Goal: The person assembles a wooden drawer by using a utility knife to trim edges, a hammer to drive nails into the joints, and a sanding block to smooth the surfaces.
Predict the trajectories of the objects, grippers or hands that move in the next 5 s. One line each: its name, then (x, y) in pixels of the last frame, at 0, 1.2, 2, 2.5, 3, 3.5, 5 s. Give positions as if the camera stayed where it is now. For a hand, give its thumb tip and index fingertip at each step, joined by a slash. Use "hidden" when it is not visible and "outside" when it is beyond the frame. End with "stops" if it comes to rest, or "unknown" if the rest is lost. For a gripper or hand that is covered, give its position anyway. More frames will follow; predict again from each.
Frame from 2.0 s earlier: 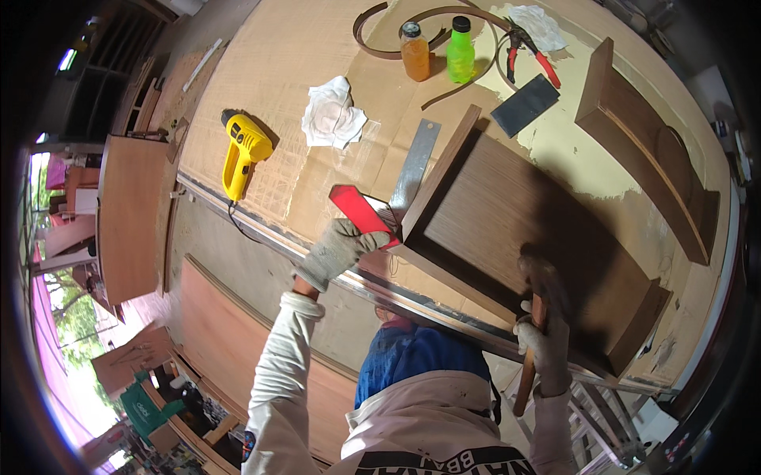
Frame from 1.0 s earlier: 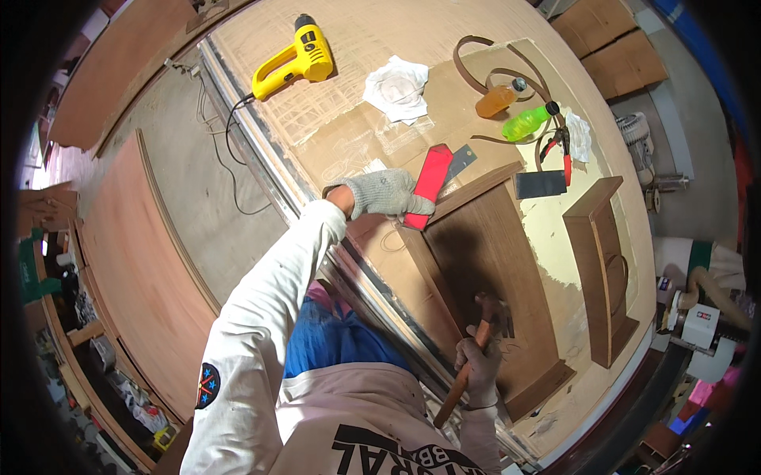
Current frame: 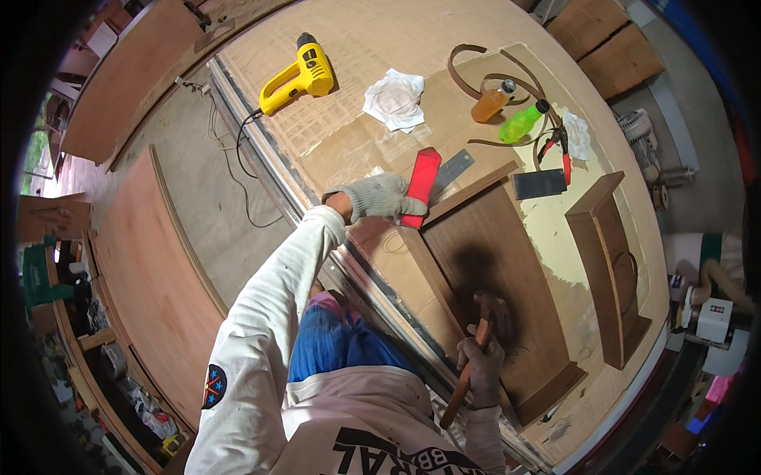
red flat trimming blade: (420, 189) (419, 186) (414, 187) (418, 190) (421, 196) (426, 206) (423, 187)
claw hammer with wooden handle: (478, 347) (475, 347) (475, 346) (476, 345) (480, 342) (509, 265) (495, 283)
right hand: (469, 341)/(473, 330) (465, 340)/(469, 328) (465, 342)/(467, 329) (465, 342)/(468, 329) (470, 335)/(472, 323) (498, 267)/(511, 248) (421, 199)/(422, 195)

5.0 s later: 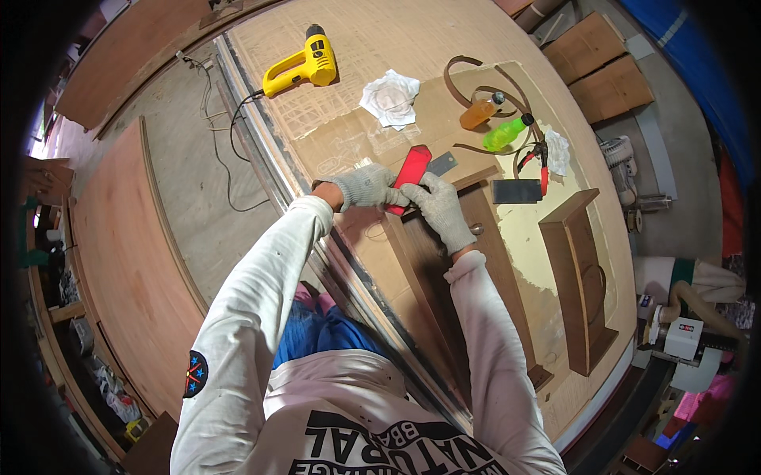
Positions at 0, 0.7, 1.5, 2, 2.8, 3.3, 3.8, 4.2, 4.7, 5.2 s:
red flat trimming blade: (408, 179) (411, 180) (414, 183) (416, 187) (404, 199) (406, 196) (403, 197) (410, 201) (406, 213) (408, 220)
left hand: (407, 202)/(390, 199) (408, 203)/(392, 201) (410, 204)/(393, 202) (411, 209)/(396, 205) (354, 178)/(353, 170) (364, 201)/(369, 187) (374, 203)/(375, 191) (386, 233)/(385, 233) (399, 232)/(393, 239) (391, 240)/(391, 239)
right hand: (405, 189)/(407, 186) (408, 190)/(407, 186) (410, 192)/(410, 189) (424, 188)/(429, 170) (416, 188)/(421, 187) (414, 191)/(422, 186) (413, 190)/(418, 184) (420, 197)/(424, 194) (435, 226)/(419, 205) (427, 239)/(418, 214)

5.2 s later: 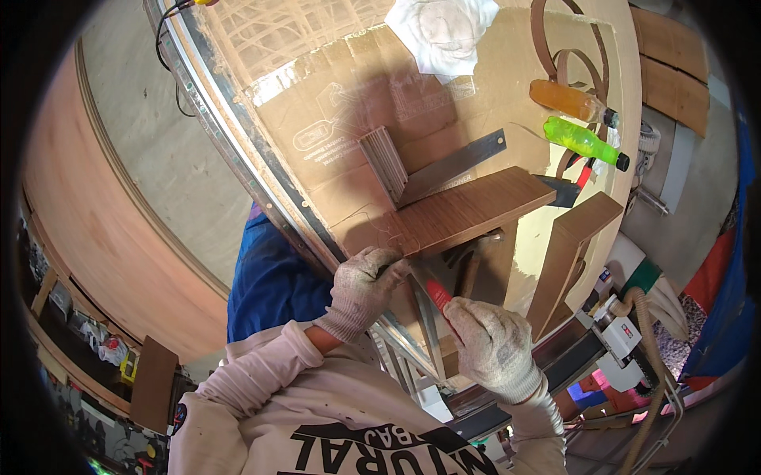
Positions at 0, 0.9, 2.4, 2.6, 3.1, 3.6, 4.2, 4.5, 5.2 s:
red flat trimming blade: (435, 291) (435, 290) (432, 283) (437, 286) (425, 261) (424, 249) (420, 241) (402, 230) (392, 248)
claw hammer with wooden handle: (470, 273) (470, 273) (470, 273) (470, 273) (470, 273) (470, 273) (470, 273) (470, 273) (460, 260)
left hand: (399, 266)/(398, 258) (403, 262)/(400, 259) (395, 253)/(391, 240) (399, 249)/(415, 230) (406, 251)/(427, 239) (410, 248)/(405, 229) (414, 235)/(407, 217) (408, 249)/(406, 228) (398, 258)/(406, 240)
right hand: (453, 326)/(454, 306) (453, 322)/(454, 303) (456, 300)/(457, 290) (454, 298)/(456, 288) (446, 285)/(453, 274) (438, 282)/(445, 269) (433, 299)/(439, 271) (514, 290)/(533, 264) (449, 278)/(470, 266)

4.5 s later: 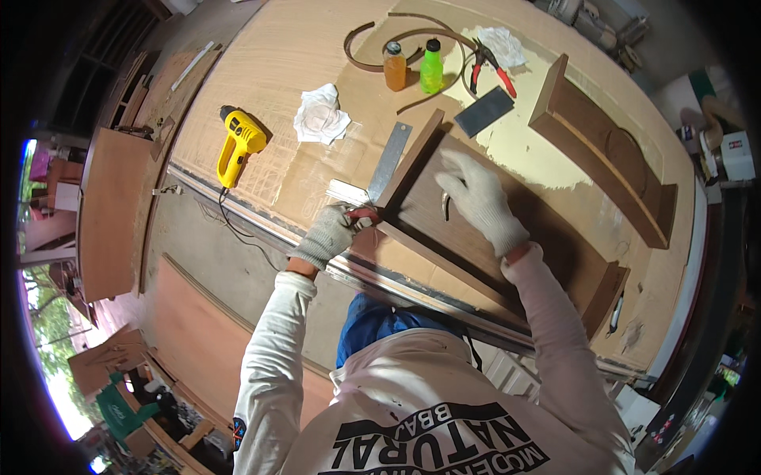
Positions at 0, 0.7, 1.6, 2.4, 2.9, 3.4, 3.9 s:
red flat trimming blade: (360, 215) (351, 224) (381, 198) stops
claw hammer with wooden handle: (458, 209) (477, 219) (485, 253) (373, 289) (386, 269) (393, 270) (396, 267)
right hand: (438, 180)/(444, 155) (481, 240)/(488, 217) (486, 272)/(480, 235) (405, 306)/(392, 221) (410, 287)/(398, 208) (420, 277)/(396, 210) (410, 270)/(394, 219)

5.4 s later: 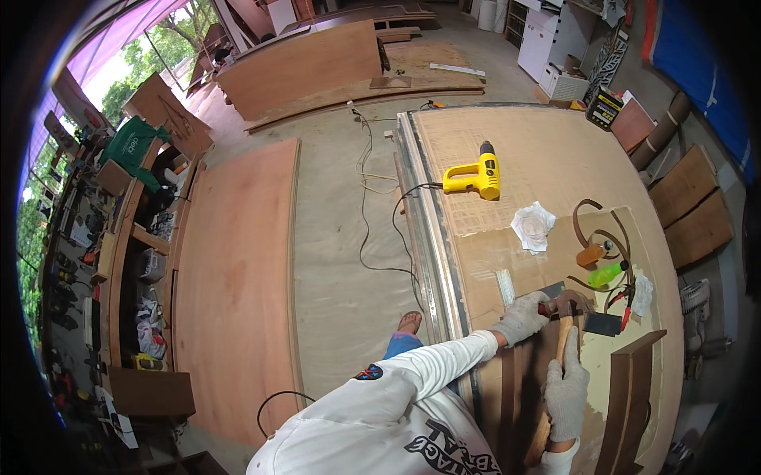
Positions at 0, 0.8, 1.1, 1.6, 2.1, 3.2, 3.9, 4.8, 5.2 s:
red flat trimming blade: (547, 308) (534, 310) (537, 309) (535, 310) (533, 307) (539, 307) (536, 305) (529, 309) (542, 285)
claw hammer with wooden handle: (559, 356) (574, 358) (562, 358) (571, 354) (563, 362) (561, 375) (564, 347) (558, 356) (571, 389)
left hand: (546, 317)/(548, 301) (543, 319)/(539, 311) (542, 318)/(538, 310) (541, 318)/(539, 308) (538, 319)/(535, 307) (540, 321)/(538, 317) (543, 321)/(540, 318) (539, 320)/(527, 316) (552, 281)/(550, 275)
right hand: (557, 367)/(574, 334) (563, 370)/(591, 335) (556, 365)/(578, 334) (563, 366)/(588, 330) (561, 365)/(585, 332) (558, 380)/(581, 347) (563, 352)/(583, 318) (556, 359)/(578, 323) (557, 395)/(577, 372)

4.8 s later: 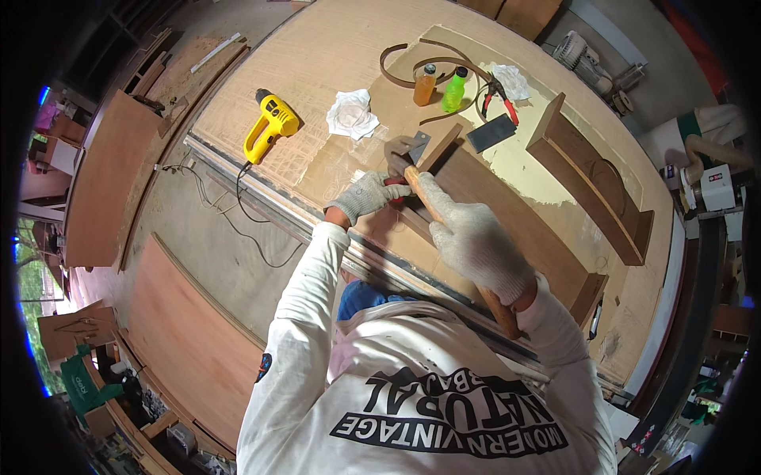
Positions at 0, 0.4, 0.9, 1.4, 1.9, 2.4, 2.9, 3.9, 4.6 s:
red flat trimming blade: (395, 190) (384, 162) (385, 195) (384, 195) (384, 195) (369, 199) (308, 271) (366, 163) (418, 178)
claw hammer with wooden handle: (441, 221) (493, 233) (457, 307) (458, 301) (457, 303) (431, 287) (467, 217) (333, 176) (333, 176)
left hand: (411, 192)/(401, 197) (387, 151)/(384, 146) (382, 201)/(386, 183) (390, 212)/(393, 194) (388, 213)/(394, 193) (372, 211)/(369, 199) (313, 240)/(317, 249) (355, 128)/(376, 138) (388, 219)/(378, 206)
right hand: (442, 225)/(428, 174) (484, 248)/(485, 211) (453, 314)/(451, 294) (456, 311)/(452, 292) (455, 311)/(450, 292) (434, 302)/(429, 275) (464, 240)/(470, 199) (362, 172)/(366, 167) (415, 184)/(415, 185)

